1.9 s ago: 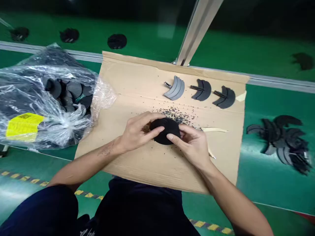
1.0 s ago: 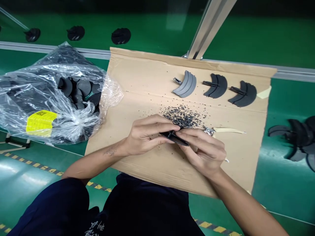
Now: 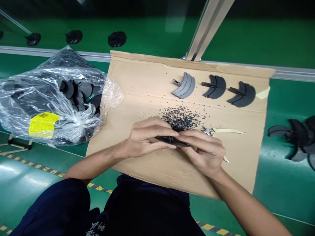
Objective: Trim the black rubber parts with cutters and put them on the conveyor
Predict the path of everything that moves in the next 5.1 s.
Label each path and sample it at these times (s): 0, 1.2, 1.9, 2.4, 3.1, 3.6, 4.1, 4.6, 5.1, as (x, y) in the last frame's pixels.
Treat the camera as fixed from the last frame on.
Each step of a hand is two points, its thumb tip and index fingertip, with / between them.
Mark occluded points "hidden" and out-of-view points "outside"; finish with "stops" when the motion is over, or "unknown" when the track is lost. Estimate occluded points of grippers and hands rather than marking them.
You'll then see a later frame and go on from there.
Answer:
cream-handled cutters: (218, 135) (219, 139) (195, 128) (193, 127) (195, 128) (197, 126) (199, 125) (183, 147) (194, 130)
black rubber disc assembly: (172, 140) (160, 120) (168, 123) (167, 123) (168, 125) (165, 124) (164, 118) (169, 128) (168, 129)
left hand: (176, 145)/(180, 134) (166, 118)/(168, 106) (171, 129)/(175, 120) (170, 129)/(176, 118) (169, 128)/(177, 122) (169, 129)/(177, 118) (167, 121)/(168, 112) (168, 129)/(176, 122) (166, 129)/(173, 124)
right hand: (178, 141)/(173, 136) (225, 137)/(209, 133) (189, 134)/(188, 117) (187, 135)/(190, 117) (188, 134)/(191, 119) (190, 132)/(193, 118) (191, 132)/(194, 115) (180, 153)/(178, 136) (188, 135)/(190, 117)

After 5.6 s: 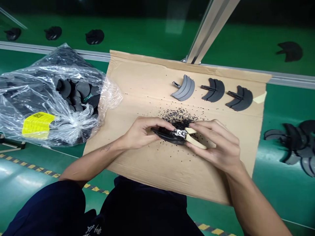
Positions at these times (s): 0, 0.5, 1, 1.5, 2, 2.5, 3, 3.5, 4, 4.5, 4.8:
cream-handled cutters: (192, 136) (191, 139) (197, 133) (205, 122) (227, 150) (230, 153) stops
black rubber disc assembly: (167, 135) (168, 138) (171, 137) (169, 121) (169, 20) (135, 26) stops
crescent rubber part with stem: (185, 88) (185, 88) (185, 88) (185, 88) (185, 88) (187, 90) (182, 118) (190, 119) (184, 129) (180, 133) (180, 132)
small rounded black rubber part: hidden hidden hidden hidden hidden hidden hidden (89, 80) (171, 126) (169, 129) (168, 128)
left hand: (166, 134)/(174, 130) (167, 137)/(174, 132) (167, 135)/(176, 128) (151, 102)/(165, 111) (158, 38)/(163, 32) (177, 82)/(182, 80) (143, 110)/(142, 109) (91, 86)/(82, 75) (173, 129)/(173, 119) (174, 130)/(175, 121) (172, 130)/(172, 122)
right hand: (185, 139)/(187, 124) (187, 141)/(187, 126) (191, 135)/(194, 122) (198, 127)/(202, 111) (222, 154)/(227, 136) (223, 143)/(226, 126) (182, 127)/(185, 128) (191, 124)/(196, 127) (185, 133)/(183, 128) (178, 136)/(178, 134) (178, 136)/(178, 131)

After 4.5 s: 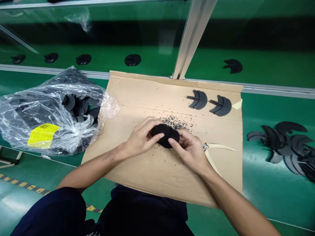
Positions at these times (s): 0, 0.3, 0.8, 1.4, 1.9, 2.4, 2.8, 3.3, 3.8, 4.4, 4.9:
crescent rubber part with stem: (172, 138) (172, 137) (172, 138) (169, 142) (168, 148) (167, 149) (167, 150) (167, 150) (162, 152) (163, 153) (163, 133)
small rounded black rubber part: (159, 133) (159, 132) (159, 134) (159, 139) (156, 146) (156, 146) (156, 147) (155, 148) (152, 152) (153, 153) (153, 132)
left hand: (164, 133)/(164, 125) (162, 133)/(163, 126) (164, 134)/(164, 127) (166, 145)/(167, 133) (165, 149)/(170, 138) (164, 148)/(171, 140) (164, 150)/(169, 144) (164, 154)/(170, 142) (161, 146)/(166, 147) (164, 148)/(164, 149) (160, 139)/(163, 131)
right hand: (168, 139)/(169, 137) (167, 138)/(168, 135) (167, 140)/(170, 138) (167, 143)/(166, 141) (169, 146)/(162, 143) (168, 147)/(161, 145) (168, 148)/(161, 148) (165, 149)/(161, 149) (166, 150)/(163, 148) (165, 151)/(164, 150) (202, 160)/(208, 135)

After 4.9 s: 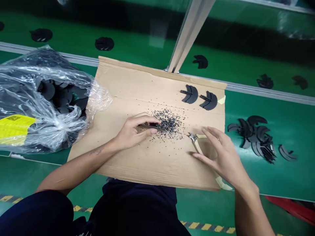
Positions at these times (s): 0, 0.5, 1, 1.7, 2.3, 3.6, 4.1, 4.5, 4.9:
cream-handled cutters: (199, 142) (183, 125) (175, 130) (175, 130) (175, 130) (183, 126) (175, 130) (174, 130) (177, 130)
crescent rubber part with stem: (157, 126) (154, 125) (156, 129) (156, 133) (155, 134) (159, 129) (160, 134) stops
small rounded black rubber part: (151, 125) (147, 125) (148, 128) (147, 132) (147, 134) (151, 127) (151, 132) stops
left hand: (158, 131)/(161, 123) (157, 128)/(159, 122) (158, 131)/(160, 124) (157, 133)/(162, 126) (158, 134)/(163, 127) (151, 123)/(160, 120) (152, 128)/(163, 123) (152, 128)/(164, 123) (154, 131)/(163, 125)
right hand: (193, 149)/(199, 126) (180, 126)/(175, 113) (172, 135)/(169, 119) (172, 137)/(171, 122) (173, 137)/(171, 123) (175, 131)/(180, 116) (172, 133)/(172, 121) stops

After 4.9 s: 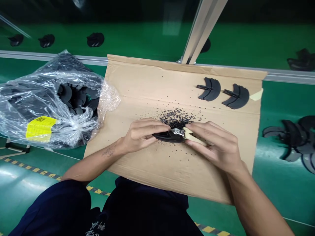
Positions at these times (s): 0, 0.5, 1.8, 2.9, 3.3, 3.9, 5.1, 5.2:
cream-handled cutters: (190, 135) (195, 123) (222, 132) stops
crescent rubber part with stem: (171, 137) (173, 125) (105, 47) stops
small rounded black rubber part: (161, 135) (164, 123) (99, 46) stops
crescent rubber part with stem: (206, 45) (206, 45) (192, 27) (200, 132) (200, 133) (187, 124) (179, 136) (178, 137)
small rounded black rubber part: hidden hidden hidden hidden (89, 93) (162, 113) (165, 132) (165, 135)
left hand: (163, 134)/(173, 129) (165, 129)/(178, 115) (196, 27)/(192, 20) (93, 82)/(88, 74) (84, 90)/(87, 87) (161, 114)/(154, 108) (167, 136)/(169, 121) (168, 136)/(169, 123)
right hand: (186, 139)/(183, 125) (197, 127)/(200, 119) (231, 135)/(229, 128) (191, 129)/(189, 118) (191, 129)/(188, 121) (180, 122)/(178, 116) (171, 135)/(177, 137) (171, 136)/(176, 139)

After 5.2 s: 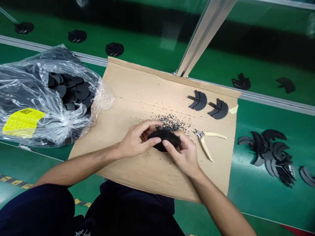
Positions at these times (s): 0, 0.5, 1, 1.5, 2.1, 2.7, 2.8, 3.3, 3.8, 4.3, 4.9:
cream-handled cutters: (205, 138) (205, 138) (205, 138) (205, 138) (205, 138) (205, 138) (205, 138) (206, 140) (179, 132) (177, 139) (176, 141)
crescent rubber part with stem: (170, 140) (165, 145) (163, 146) (162, 146) (160, 149) (159, 149) (163, 144) (154, 125) (157, 127) (159, 132) (157, 135)
small rounded black rubber part: (158, 137) (155, 144) (152, 143) (151, 142) (150, 151) (148, 151) (152, 144) (145, 124) (149, 126) (151, 130) (146, 132)
left hand: (161, 139)/(162, 127) (160, 145)/(163, 139) (160, 148)/(167, 135) (161, 146)/(165, 138) (158, 144)/(164, 145) (158, 143)/(162, 147) (151, 140)/(167, 141) (155, 125)/(158, 117) (159, 131)/(159, 124) (160, 138)/(162, 129) (159, 141)/(162, 132)
right hand: (164, 139)/(168, 142) (166, 144)/(161, 143) (162, 146)/(159, 144) (162, 144)/(159, 143) (159, 149)/(158, 148) (163, 148)/(161, 148) (166, 143)/(164, 143) (200, 144)/(209, 126) (175, 132)/(174, 122) (170, 143)/(170, 127) (170, 143)/(170, 129)

